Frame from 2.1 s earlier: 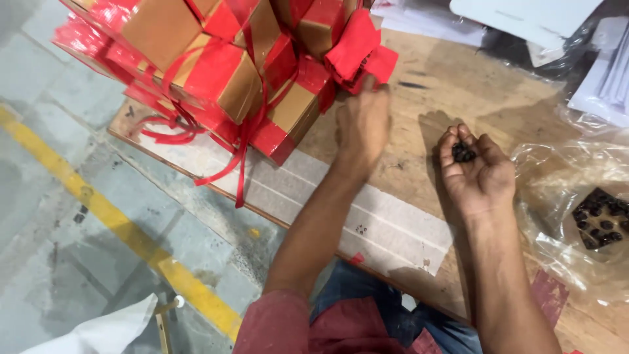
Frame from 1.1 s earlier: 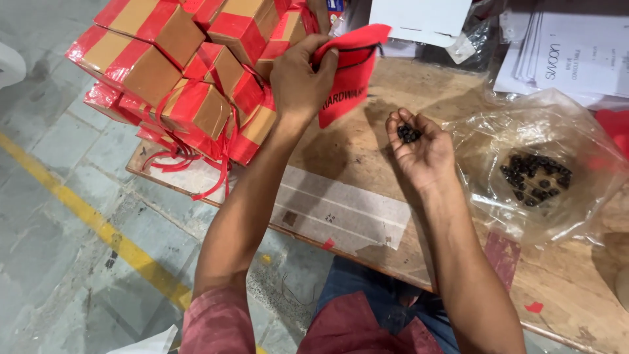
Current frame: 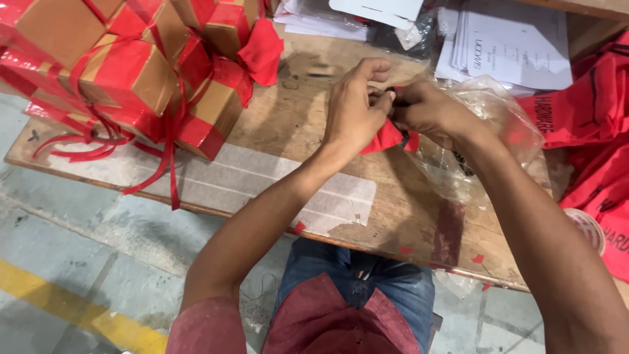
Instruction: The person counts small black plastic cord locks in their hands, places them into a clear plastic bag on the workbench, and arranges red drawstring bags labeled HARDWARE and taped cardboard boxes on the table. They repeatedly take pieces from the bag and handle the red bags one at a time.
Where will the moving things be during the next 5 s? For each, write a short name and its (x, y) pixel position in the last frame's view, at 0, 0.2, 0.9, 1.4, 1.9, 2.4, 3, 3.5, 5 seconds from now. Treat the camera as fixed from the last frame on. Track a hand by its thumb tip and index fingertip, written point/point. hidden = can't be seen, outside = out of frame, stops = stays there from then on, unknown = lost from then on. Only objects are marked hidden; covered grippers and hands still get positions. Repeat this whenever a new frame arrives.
red HARDWARE pouch: (388, 133) (386, 141) (385, 130) (391, 98) (459, 111) (509, 120) stops
clear plastic bag of black pieces: (477, 143) (477, 143) (477, 143) (477, 143) (477, 143) (477, 143) (477, 143) (455, 132) (421, 145)
left hand: (388, 95)/(386, 64) (387, 99)/(386, 70) (389, 94)/(387, 65) (396, 58)/(393, 34) (370, 99)/(371, 87) (372, 106)/(372, 94) (367, 108)/(366, 96) (407, 179)/(413, 117) (376, 132)/(390, 114)
right hand: (396, 116)/(389, 118) (407, 133)/(400, 131) (406, 115)/(391, 109) (433, 102)/(436, 69) unknown

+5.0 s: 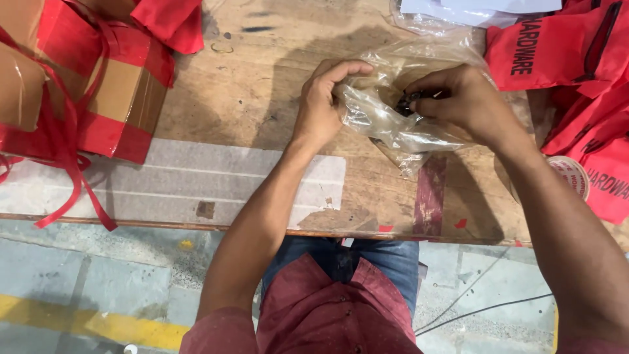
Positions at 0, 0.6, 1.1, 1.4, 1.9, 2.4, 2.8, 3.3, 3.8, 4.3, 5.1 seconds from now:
clear plastic bag of black pieces: (408, 106) (403, 89) stops
handful of black cord locks: (407, 102) (431, 77) (372, 53) (369, 67) (360, 79) (359, 81) (364, 79) stops
left hand: (352, 94)/(366, 70) (326, 71)/(335, 60) (342, 47)/(374, 46) (346, 58)/(369, 55) (339, 60)/(371, 56) (340, 60)/(371, 59) (339, 56)/(377, 49) (368, 81)/(380, 48) (343, 57)/(377, 53) (327, 53)/(379, 53) (330, 57)/(377, 57)
right hand: (418, 108)/(411, 93) (455, 57)/(449, 44) (368, 62)/(355, 45) (375, 70)/(365, 45) (378, 51)/(374, 38) (384, 45)/(373, 33) (396, 36)/(390, 24) (397, 33)/(389, 42) (394, 35)/(383, 52) (376, 49)/(374, 42) (401, 37)/(393, 16)

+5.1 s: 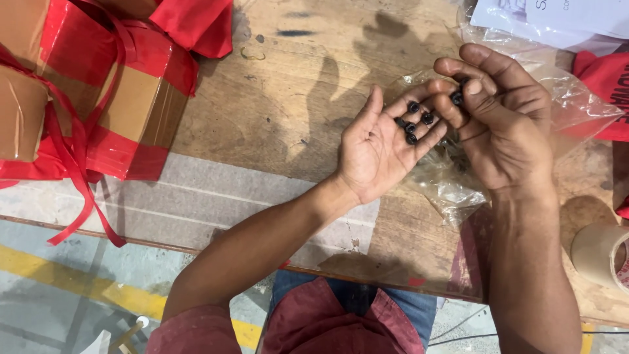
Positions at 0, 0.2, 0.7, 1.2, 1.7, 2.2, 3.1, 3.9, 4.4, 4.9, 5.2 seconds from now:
handful of black cord locks: (414, 121) (413, 122) (414, 120) (412, 120) (409, 121) (410, 120) (413, 120) (417, 124) (420, 121) (414, 117) (409, 105)
left hand: (373, 87)/(432, 91) (374, 87)/(432, 94) (375, 88)/(435, 89) (371, 88)/(434, 90) (367, 87)/(430, 82) (368, 87)/(432, 79) (396, 102)/(438, 78) (397, 126)/(438, 83) (396, 127)/(437, 88) (387, 102)/(435, 78) (373, 83)/(428, 66)
right hand: (473, 82)/(469, 51) (463, 86)/(462, 60) (457, 82)/(462, 60) (435, 123)/(434, 108) (499, 130)/(493, 121) (482, 121)/(470, 105) (464, 141)/(458, 118) (476, 128)/(477, 108) (476, 94)/(477, 80) (480, 89)/(481, 70) (497, 85)/(484, 65)

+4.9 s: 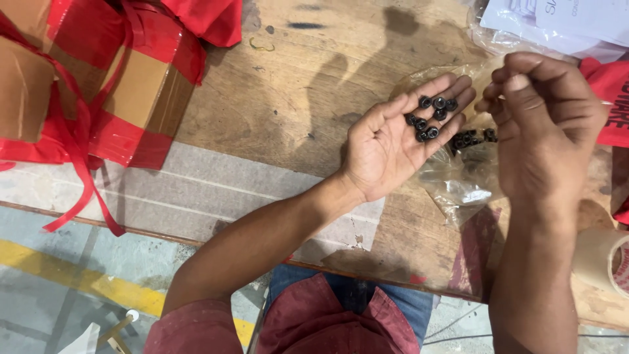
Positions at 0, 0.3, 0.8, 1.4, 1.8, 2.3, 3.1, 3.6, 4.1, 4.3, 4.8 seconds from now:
red HARDWARE pouch: (208, 20) (208, 20) (208, 20) outside (383, 21) (339, 94) (321, 102) (326, 108) (323, 108) (327, 107) (351, 145)
handful of black cord locks: (429, 116) (426, 104) (446, 114) (450, 135) (459, 145) (454, 108) hidden hidden hidden hidden hidden
left hand: (404, 99)/(451, 77) (390, 80)/(446, 65) (430, 118)/(462, 66) (234, 24)/outside (349, 18)/outside (419, 101)/(436, 80) (430, 101)/(436, 69) (429, 107)/(435, 75) (420, 98)/(432, 70) (417, 96)/(430, 65) (363, 97)/(353, 2)
right hand: (499, 90)/(502, 71) (518, 86)/(505, 65) (477, 106)/(446, 91) (511, 108)/(450, 104) (478, 128)/(456, 113) (465, 93)/(447, 79) (431, 96)/(421, 74) (438, 107)/(426, 99) (435, 62)/(415, 64) (432, 65)/(414, 66) (410, 125)/(411, 48)

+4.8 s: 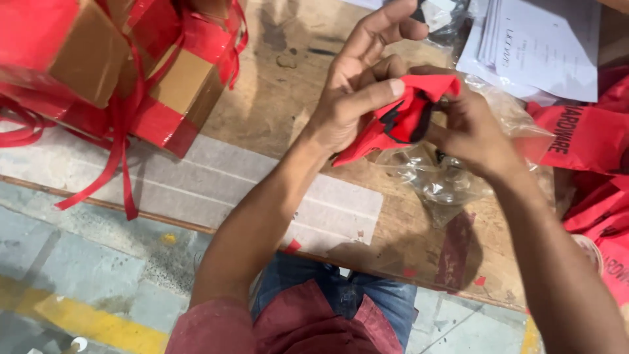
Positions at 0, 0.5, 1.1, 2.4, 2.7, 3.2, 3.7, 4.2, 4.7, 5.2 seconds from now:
red HARDWARE pouch: (398, 116) (504, 77) outside (605, 127) (571, 133) stops
clear plastic bag of black pieces: (447, 167) (447, 167) (480, 149) (468, 147) (466, 149) (462, 143) (462, 154) (488, 141) (457, 189) (450, 163)
left hand: (400, 87)/(400, 19) (450, 107)/(444, 84) (455, 115)/(453, 106) (434, 112)/(435, 107) (443, 137)/(445, 80) (417, 106)/(419, 66) (401, 92)/(417, 62) (436, 239)/(412, 161) (423, 223)/(427, 169) (407, 228)/(417, 184)
right hand: (417, 123)/(424, 63) (567, 77)/(571, 72) outside outside outside (447, 216)/(434, 175) (483, 247)/(479, 221) (499, 217)/(489, 185) (440, 320)/(439, 278) (460, 266)/(469, 217)

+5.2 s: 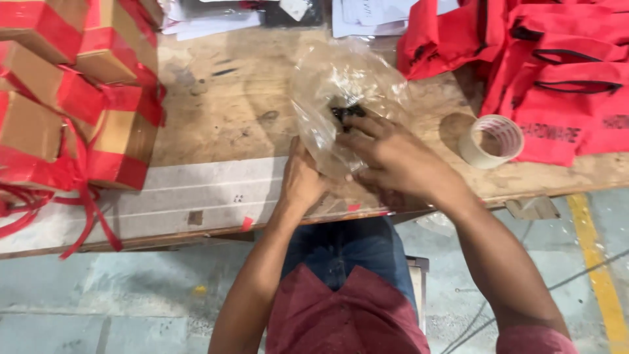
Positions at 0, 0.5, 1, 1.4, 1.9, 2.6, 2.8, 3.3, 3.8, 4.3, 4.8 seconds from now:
red HARDWARE pouch: (447, 39) (455, 34) (444, 30) (446, 29) (437, 25) (437, 34) (435, 39) stops
clear plastic bag of black pieces: (349, 108) (352, 108) (346, 116) (346, 122) (340, 124) (336, 132) (340, 129) (344, 128) (346, 131) (347, 128) (347, 125)
left hand: (340, 172)/(325, 134) (352, 168)/(335, 129) (346, 165)/(329, 129) (338, 159)/(323, 128) (341, 167)/(324, 131) (343, 175)/(331, 140) (344, 167)/(326, 131) (341, 170)/(326, 130) (334, 169)/(325, 134) (332, 166)/(326, 132) (337, 182)/(320, 133)
right hand: (362, 172)/(343, 132) (422, 54)/(413, 21) (493, 5)/outside (388, 56)/(395, 29) (401, 71)/(398, 51) (473, 37)/outside (478, 37)/outside (467, 39)/outside (475, 42)/(485, 23) (468, 48)/(491, 41) (469, 40)/outside

